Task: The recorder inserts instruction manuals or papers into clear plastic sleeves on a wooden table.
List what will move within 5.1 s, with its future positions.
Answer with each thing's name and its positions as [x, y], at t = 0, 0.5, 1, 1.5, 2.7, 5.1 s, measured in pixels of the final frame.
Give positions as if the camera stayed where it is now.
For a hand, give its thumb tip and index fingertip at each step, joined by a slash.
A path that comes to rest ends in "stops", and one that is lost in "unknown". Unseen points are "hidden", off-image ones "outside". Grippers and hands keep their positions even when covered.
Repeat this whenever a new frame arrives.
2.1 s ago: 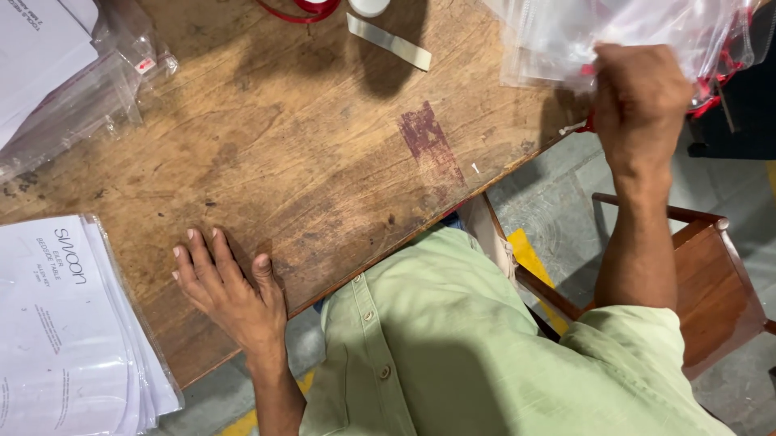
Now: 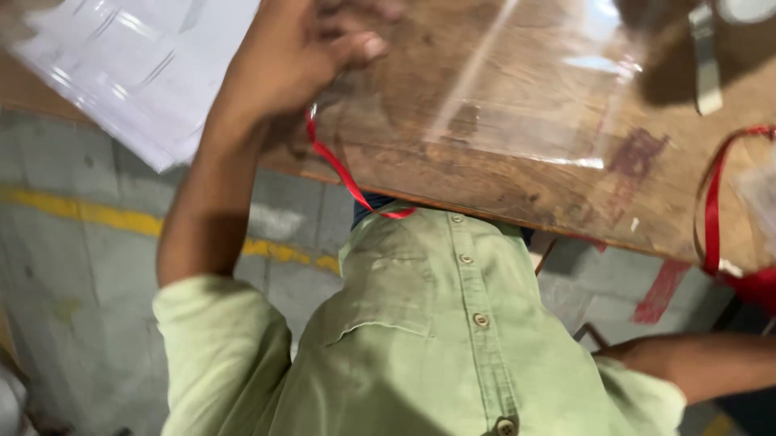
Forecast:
clear plastic sleeve with red ribbon loop: [509, 79] [477, 67] [561, 83] [472, 96] [400, 87] [355, 39]
left hand: [378, 41]/outside outside unknown

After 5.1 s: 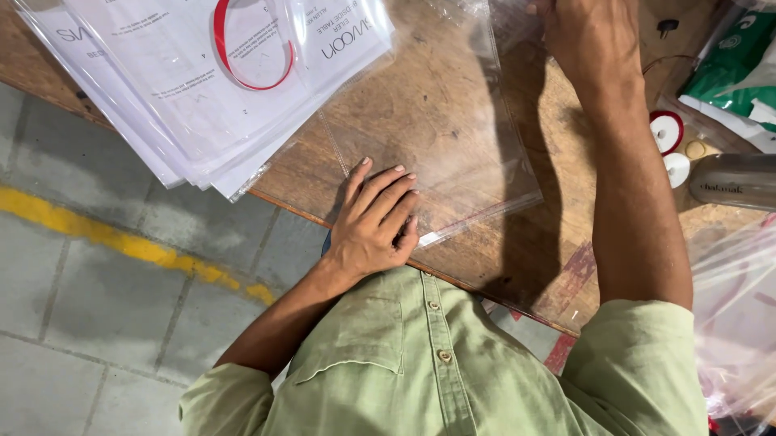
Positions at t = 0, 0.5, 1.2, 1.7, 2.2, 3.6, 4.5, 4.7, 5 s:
clear plastic sleeve with red ribbon loop: [418, 121] [418, 121] [418, 121] [418, 121] [418, 121] [431, 169] [444, 164] stops
white printed instruction sheet: hidden hidden [567, 33] [543, 158] [552, 192] [554, 280] [505, 230] [498, 212] [486, 204]
left hand: [412, 217]/[413, 196] [411, 216]/[414, 195] [414, 210]/[416, 193] [426, 207]/[420, 196] [426, 209]/[423, 199] [436, 213]/[452, 192] [448, 234]/[476, 214] [448, 240]/[479, 219] [446, 238]/[474, 214]

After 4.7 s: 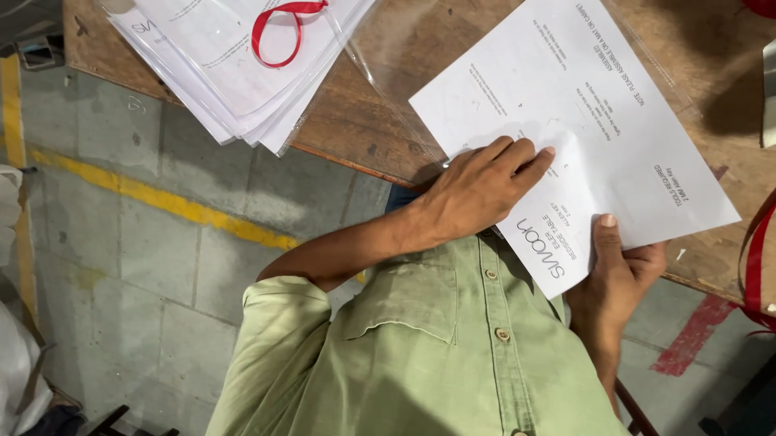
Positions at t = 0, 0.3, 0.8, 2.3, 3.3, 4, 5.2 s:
clear plastic sleeve with red ribbon loop: [485, 67] [482, 72] [470, 68] [433, 47] [422, 29] [424, 29] [467, 60]
white printed instruction sheet: [572, 139] [558, 131] [535, 119] [500, 83] [463, 37] [459, 32] [482, 34]
left hand: [513, 177]/[547, 149] [510, 176]/[542, 143] [507, 171]/[531, 143] [515, 176]/[532, 149] [513, 178]/[530, 145] [512, 181]/[527, 148] [437, 39]/outside
right hand: [610, 215]/[618, 202] [585, 213]/[625, 190] [559, 221]/[541, 184] [446, 127]/[438, 67] [406, 69]/[409, 10] [394, 51]/outside [423, 83]/[419, 20]

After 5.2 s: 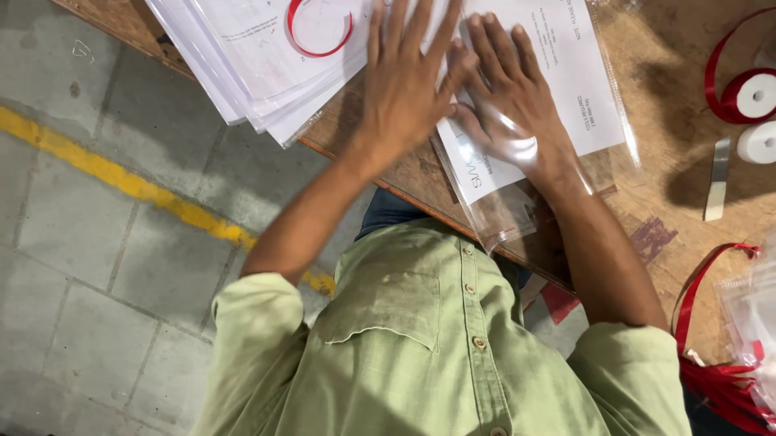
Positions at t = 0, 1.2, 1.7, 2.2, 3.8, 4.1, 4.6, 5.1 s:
clear plastic sleeve with red ribbon loop: [515, 97] [521, 94] [506, 82] [502, 84] [496, 114] [492, 111] [479, 128] [469, 127]
white printed instruction sheet: [515, 73] [517, 76] [510, 72] [511, 79] [504, 104] [491, 103] [483, 121] [473, 127]
right hand: [453, 104]/[455, 43] [603, 122]/[621, 134] [562, 86]/[570, 76] [448, 188]/[443, 171] outside [584, 419]/[569, 407] [609, 214]/[604, 170] [533, 248]/[526, 180]

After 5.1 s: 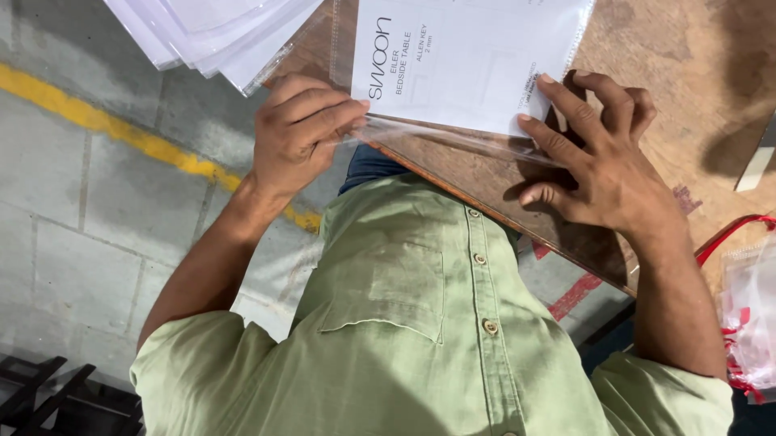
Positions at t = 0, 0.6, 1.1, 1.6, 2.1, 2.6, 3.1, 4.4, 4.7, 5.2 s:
clear plastic sleeve with red ribbon loop: [461, 55] [465, 59] [467, 59] [469, 61] [465, 63] [477, 53] [479, 50] outside outside outside
white printed instruction sheet: [467, 55] [471, 59] [473, 59] [475, 61] [471, 63] [482, 53] [482, 50] outside outside outside
left hand: [366, 125]/[368, 109] [369, 105]/[346, 63] [371, 101]/[342, 35] [373, 100]/[343, 31] [374, 103]/[320, 9] [328, 91]/[336, 61] [460, 164]/[449, 71] [424, 141]/[415, 59] outside unknown
right hand: [519, 210]/[523, 128] [526, 143]/[547, 138] [531, 146]/[553, 138] [535, 144]/[562, 135] [537, 140]/[573, 137] [539, 138]/[592, 120] [455, 160]/[497, 80] [516, 120]/[514, 90] [498, 142]/[515, 116] [488, 135]/[501, 112]

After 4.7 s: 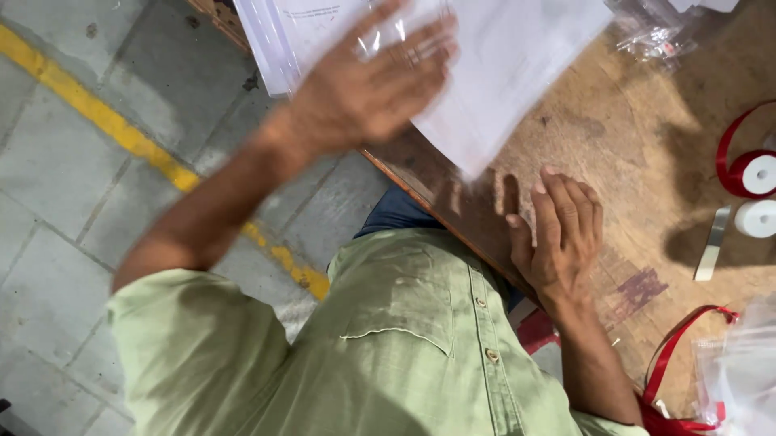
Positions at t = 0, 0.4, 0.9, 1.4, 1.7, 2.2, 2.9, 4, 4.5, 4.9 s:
clear plastic sleeve with red ribbon loop: [485, 61] outside stops
white printed instruction sheet: [491, 61] outside stops
clear plastic sleeve with red ribbon loop: [742, 369] [742, 369] [742, 369] [742, 369] [733, 401] [715, 394] [716, 375] [609, 160] [511, 126] [498, 104]
clear plastic sleeve with red ribbon loop: hidden hidden hidden hidden hidden hidden outside outside [691, 341] hidden
right hand: [517, 203]/[533, 183] [507, 198]/[519, 181] outside [699, 380]/outside [659, 383]/[726, 390] [703, 409]/[711, 405] [683, 387]/[685, 386] [570, 236]/[606, 212] [667, 331]/[712, 337] unknown

